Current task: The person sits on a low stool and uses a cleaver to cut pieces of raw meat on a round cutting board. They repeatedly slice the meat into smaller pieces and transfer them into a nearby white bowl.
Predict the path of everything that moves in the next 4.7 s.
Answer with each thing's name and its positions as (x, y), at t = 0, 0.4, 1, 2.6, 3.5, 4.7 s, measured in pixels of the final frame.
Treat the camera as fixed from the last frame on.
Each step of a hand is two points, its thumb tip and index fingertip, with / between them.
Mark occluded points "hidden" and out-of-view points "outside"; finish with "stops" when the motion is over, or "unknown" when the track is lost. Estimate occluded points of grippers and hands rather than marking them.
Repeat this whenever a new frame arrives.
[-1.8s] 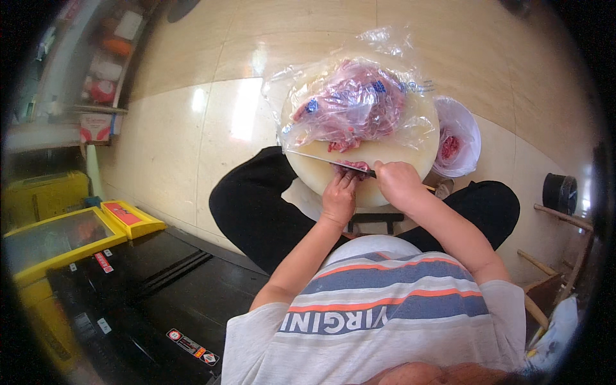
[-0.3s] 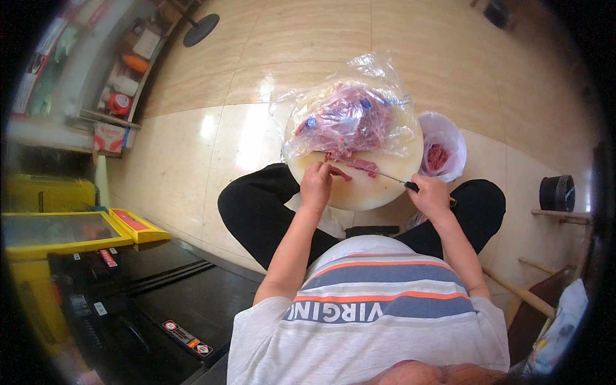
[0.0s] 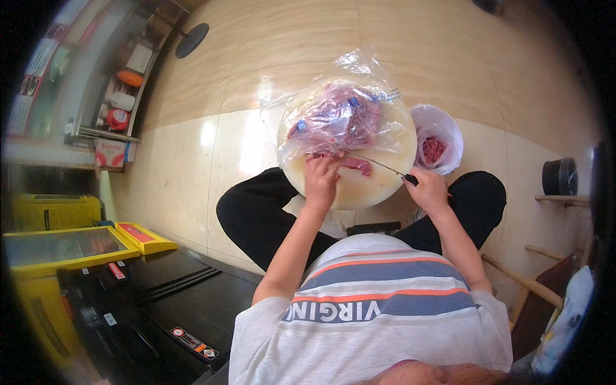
cleaver with black handle: (385, 167) (390, 166) (393, 170) (385, 181) (381, 180) (367, 180)
piece of raw red meat: (358, 166) (359, 162) (363, 176) (364, 177) (362, 177) (360, 176)
left hand: (335, 175)/(339, 163) (361, 167)/(364, 160) (362, 191)/(365, 179) stops
right hand: (406, 180)/(412, 178) (408, 179)/(414, 177) (410, 184)/(414, 180) (415, 209)/(423, 211) (411, 207)/(418, 207) (402, 204)/(408, 202)

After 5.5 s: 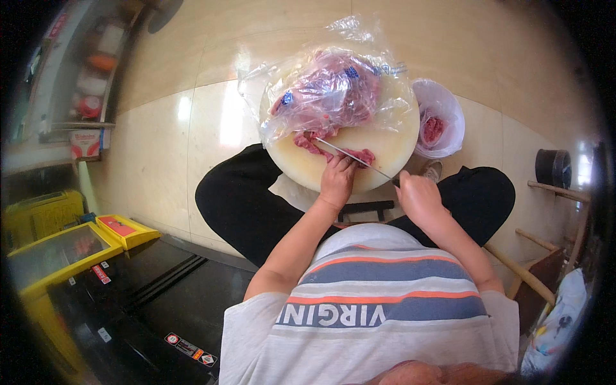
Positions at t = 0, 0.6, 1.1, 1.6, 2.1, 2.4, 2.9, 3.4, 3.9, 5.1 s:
cleaver with black handle: (361, 162) (360, 157) (373, 162) (353, 157) (366, 164) (381, 164) (387, 158) (387, 151) stops
left hand: (353, 171)/(358, 162) (351, 169)/(356, 161) (343, 168)/(348, 158) (348, 172)/(353, 161) (348, 171)/(355, 161) (348, 170)/(357, 160) (347, 162)/(354, 154) (334, 160)/(339, 153) (338, 156)/(339, 150) (328, 170)/(329, 160)
right hand: (403, 186)/(407, 187) (396, 184)/(406, 182) (409, 190)/(419, 189) (396, 185)/(402, 184) (408, 187)/(418, 186) (414, 186)/(424, 186) (415, 180)/(422, 179) stops

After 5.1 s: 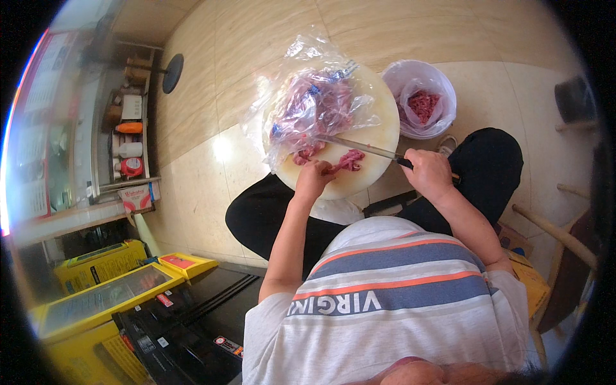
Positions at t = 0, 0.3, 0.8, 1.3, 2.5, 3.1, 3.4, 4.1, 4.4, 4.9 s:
cleaver with black handle: (366, 148) (365, 150) (368, 149) (364, 150) (366, 149) (369, 152) (371, 155) (363, 160) (354, 157) (351, 154)
left hand: (332, 178)/(331, 169) (323, 178)/(322, 171) (353, 169)/(355, 159) (355, 165)/(360, 153) (355, 164)/(343, 154) (355, 163)/(349, 153) (358, 161)/(350, 151) (358, 164)/(359, 154) stops
right hand: (403, 166)/(412, 162) (402, 167)/(410, 163) (403, 166)/(412, 162) (402, 166)/(411, 164) (404, 166)/(411, 164) (401, 170)/(411, 167) (406, 180)/(416, 178) (407, 186)/(411, 186) (394, 176)/(396, 176) (389, 172)/(391, 172)

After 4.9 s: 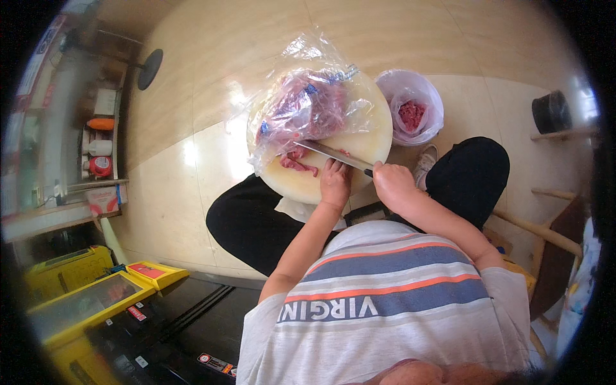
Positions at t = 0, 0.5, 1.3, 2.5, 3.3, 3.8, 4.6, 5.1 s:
cleaver with black handle: (343, 158) (358, 157) (348, 156) (357, 161) (353, 159) (347, 162) (348, 166) (338, 162)
left hand: (349, 167)/(350, 156) (351, 169)/(350, 157) (352, 168)/(351, 160) (349, 167)/(348, 160) (343, 169)/(342, 161) (351, 173)/(349, 166) (347, 173)/(344, 167) (353, 177)/(350, 170)
right hand: (382, 176)/(383, 176) (397, 181)/(405, 180) (383, 181)/(392, 179) (393, 185)/(403, 184) (385, 181)/(396, 179) (380, 187)/(391, 185) (384, 189)/(394, 187) (374, 185)/(384, 182)

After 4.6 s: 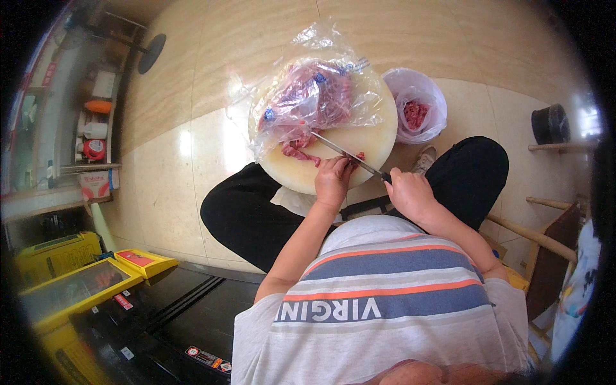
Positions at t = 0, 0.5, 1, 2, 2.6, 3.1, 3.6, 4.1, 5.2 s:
cleaver with black handle: (352, 158) (341, 154) (352, 156) (344, 155) (339, 157) (331, 158) (331, 152) (336, 142) (325, 156)
piece of raw red meat: (351, 163) (351, 161) (347, 164) (351, 162) (349, 163) (345, 165) (346, 160) hidden (339, 161)
right hand: (387, 183)/(397, 182) (377, 179)/(386, 177) (387, 183)/(397, 181) (385, 175)/(391, 172) (381, 172)/(388, 165) (375, 171)/(382, 163) (376, 164)/(382, 159) (377, 155)/(385, 149) (367, 170)/(374, 164)

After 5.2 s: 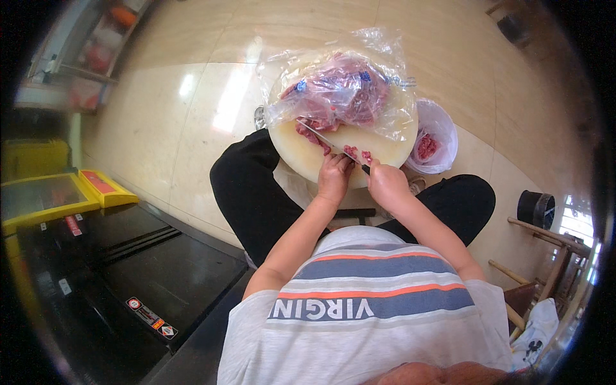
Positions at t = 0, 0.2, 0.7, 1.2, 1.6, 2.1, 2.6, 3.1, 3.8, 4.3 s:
cleaver with black handle: (337, 148) (344, 153) (349, 156) (345, 152) (348, 159) (353, 153) (356, 152) (355, 160) (357, 155) (346, 155)
left hand: (352, 168)/(352, 160) (351, 166)/(351, 158) (347, 166)/(346, 161) (342, 165)/(344, 158) (342, 170)/(344, 163) (344, 168)/(347, 162) (344, 163)/(345, 155) (344, 161)/(345, 155) (337, 161)/(337, 155) (341, 164)/(343, 160)
right hand: (371, 176)/(378, 174) (376, 180)/(383, 177) (380, 184)/(389, 185) (375, 180)/(384, 179) (379, 188)/(388, 188) (381, 180)/(389, 180) (386, 182)/(394, 183) (387, 193)/(395, 191) (387, 188)/(396, 188) (375, 185)/(385, 186)

